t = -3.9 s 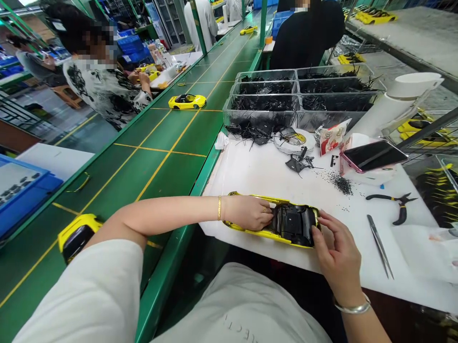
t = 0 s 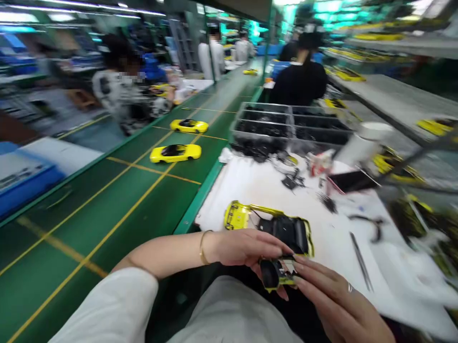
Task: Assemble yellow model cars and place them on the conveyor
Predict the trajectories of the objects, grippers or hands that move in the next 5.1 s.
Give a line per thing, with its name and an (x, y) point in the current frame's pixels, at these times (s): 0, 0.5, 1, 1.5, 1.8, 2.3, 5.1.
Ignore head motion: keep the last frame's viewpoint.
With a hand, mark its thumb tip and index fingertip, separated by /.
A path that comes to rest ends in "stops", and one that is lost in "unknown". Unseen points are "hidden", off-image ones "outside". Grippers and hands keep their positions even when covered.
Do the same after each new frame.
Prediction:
yellow model car body: (268, 229) (268, 229) (267, 225) (266, 225) (268, 226) (264, 237) (178, 140)
black and yellow insert: (281, 272) (242, 219) (241, 219) (234, 220) (235, 220) (249, 261) hidden
left hand: (280, 246)/(290, 250) (236, 230)/(239, 213) (232, 205)/(232, 215) (228, 207)/(228, 220) (230, 207)/(230, 218) (242, 245)/(236, 250) (257, 274)/(268, 223)
right hand: (305, 291)/(284, 274) (239, 228)/(238, 209) (247, 221)/(243, 213) (239, 227)/(235, 210) (237, 226)/(232, 209) (263, 268)/(267, 296) (293, 255)/(286, 229)

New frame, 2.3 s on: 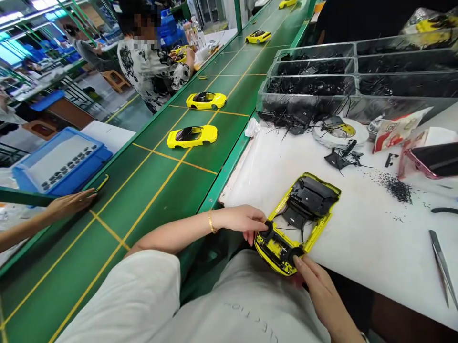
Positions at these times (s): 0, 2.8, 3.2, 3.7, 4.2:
yellow model car body: (297, 224) (199, 115) stops
yellow model car body: hidden (303, 205) (318, 238) (302, 232) (304, 233)
left hand: (271, 230)/(263, 233) (290, 268)/(308, 213) (328, 201)/(325, 186) (338, 168)/(321, 179) (344, 166)/(323, 178)
right hand: (295, 258)/(296, 283) (342, 256)/(330, 221) (331, 263)/(325, 230) outside outside

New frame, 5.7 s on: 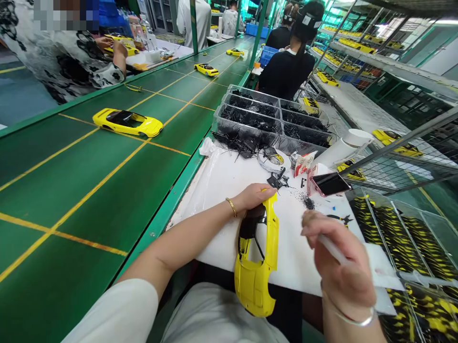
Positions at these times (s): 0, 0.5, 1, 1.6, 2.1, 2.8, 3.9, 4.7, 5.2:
metal tweezers: (340, 261) (340, 261) (341, 249) (342, 236) (340, 235) (310, 242) (308, 249) (313, 245) (319, 246)
thin applicator stick: (331, 248) (405, 244) (350, 244) hidden hidden hidden hidden hidden hidden
left hand: (278, 190)/(269, 200) (278, 190)/(266, 198) (278, 190)/(267, 199) (278, 192)/(272, 201) (278, 192)/(273, 202) (283, 218)/(278, 218) (274, 228)/(271, 216) (275, 230)/(269, 216) (277, 213)/(271, 216)
right hand: (354, 251)/(313, 231) (380, 232)/(391, 228) (331, 245)/(329, 239) (325, 226)/(324, 227) (323, 225)/(322, 227) (295, 235)/(297, 235) (290, 241)/(293, 239) (305, 245)/(313, 235) (273, 216)/(273, 208)

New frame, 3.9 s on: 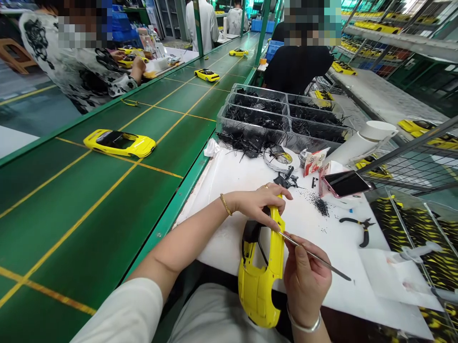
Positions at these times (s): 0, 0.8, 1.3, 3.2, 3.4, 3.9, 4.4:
yellow model car body: (263, 262) (262, 262) (260, 261) (263, 241) (255, 240) (254, 237) (254, 241)
metal tweezers: (317, 257) (326, 251) (334, 253) stops
thin applicator stick: hidden hidden hidden (321, 257) (260, 232) (253, 227) (252, 226)
left hand: (279, 233)/(276, 219) (280, 234)/(274, 219) (282, 216)/(276, 219) (225, 270)/(247, 214) (232, 260)/(237, 199) (232, 235)/(232, 212) (229, 241)/(233, 214)
right hand: (297, 247)/(301, 245) (316, 251)/(326, 240) (278, 219)/(278, 211) outside/(363, 272) (301, 222)/(289, 248) (282, 222)/(268, 230) (285, 235)/(272, 244)

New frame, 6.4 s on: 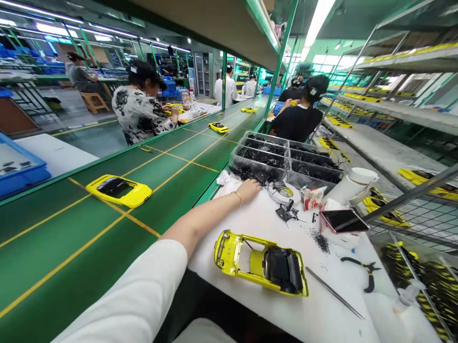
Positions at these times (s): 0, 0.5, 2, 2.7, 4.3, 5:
black plastic frame with struts: hidden (264, 213) (281, 255) (262, 261) (263, 269) hidden
left hand: (255, 191)/(260, 192) (259, 209)/(260, 203) (265, 275)/(282, 277) (258, 272)/(252, 272) (240, 265)/(262, 281) (244, 272)/(246, 269)

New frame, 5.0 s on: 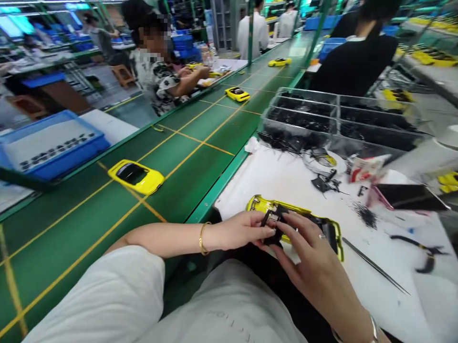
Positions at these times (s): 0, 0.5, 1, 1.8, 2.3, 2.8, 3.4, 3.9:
yellow model car body: (295, 225) (290, 224) (291, 227) (287, 235) (285, 235) (289, 240) (289, 230) (288, 234)
black and yellow insert: (276, 227) (260, 214) (257, 215) (271, 252) (268, 256) (274, 261) (274, 264) (274, 266)
left hand: (281, 234)/(280, 233) (257, 199)/(254, 210) (256, 202)/(250, 213) (265, 238)/(260, 241) (269, 240)/(259, 243) (270, 248)/(262, 249) (270, 254)/(265, 253) (269, 261)/(266, 256)
right hand: (278, 247)/(278, 224) (270, 218)/(263, 204) (261, 223)/(259, 210) (283, 260)/(279, 283) (283, 260)/(276, 278) (291, 272)/(288, 279) (272, 244)/(264, 247) (273, 247)/(271, 247)

